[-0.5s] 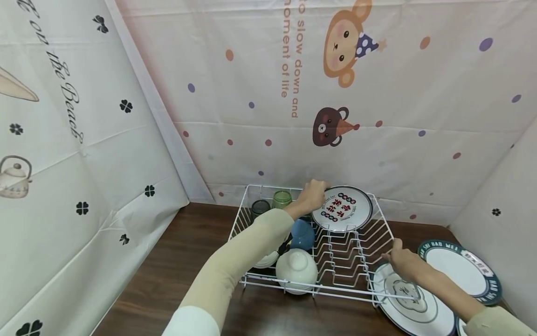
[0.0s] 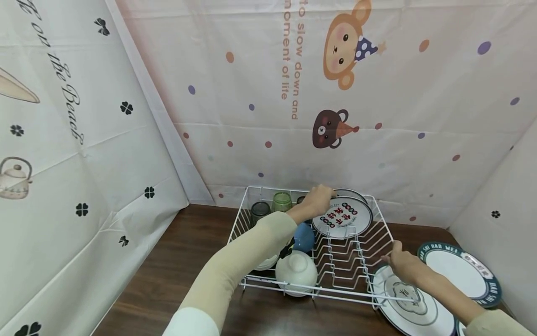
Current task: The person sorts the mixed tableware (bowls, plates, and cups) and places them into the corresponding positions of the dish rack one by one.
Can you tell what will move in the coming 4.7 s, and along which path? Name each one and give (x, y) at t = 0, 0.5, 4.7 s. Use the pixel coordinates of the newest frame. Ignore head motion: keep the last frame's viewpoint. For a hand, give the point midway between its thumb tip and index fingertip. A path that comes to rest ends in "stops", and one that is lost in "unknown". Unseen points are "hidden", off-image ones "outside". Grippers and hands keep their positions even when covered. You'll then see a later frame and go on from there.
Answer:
left hand: (335, 199) (336, 204) (244, 214)

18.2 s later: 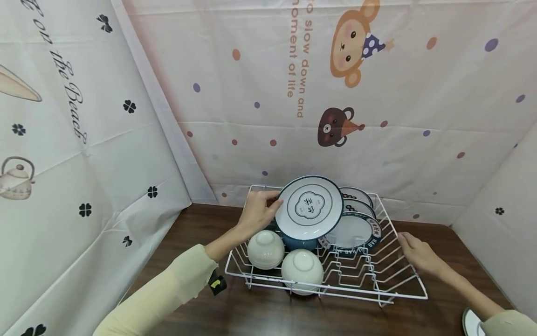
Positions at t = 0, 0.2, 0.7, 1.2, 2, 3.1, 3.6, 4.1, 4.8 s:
white plate with black floral emblem: (309, 207) (309, 206) (323, 203) (339, 205) (349, 221) (351, 232) (353, 237) (353, 238) (351, 248)
left hand: (285, 197) (286, 197) (299, 195) (317, 193) (329, 211) (331, 221) (334, 228) (332, 231) (336, 239)

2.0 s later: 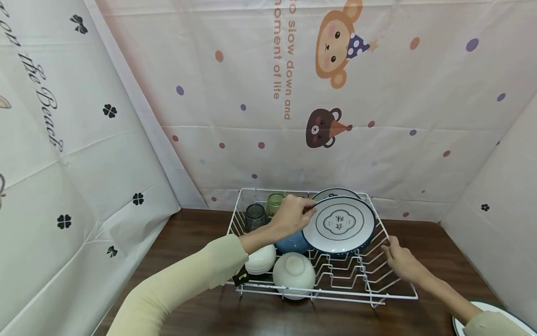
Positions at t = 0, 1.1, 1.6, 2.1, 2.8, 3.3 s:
white plate with black floral emblem: (338, 223) (341, 234) (343, 239) (343, 240) (342, 250) (342, 250)
left hand: (318, 214) (321, 223) (324, 230) (322, 234) (327, 242) (326, 232)

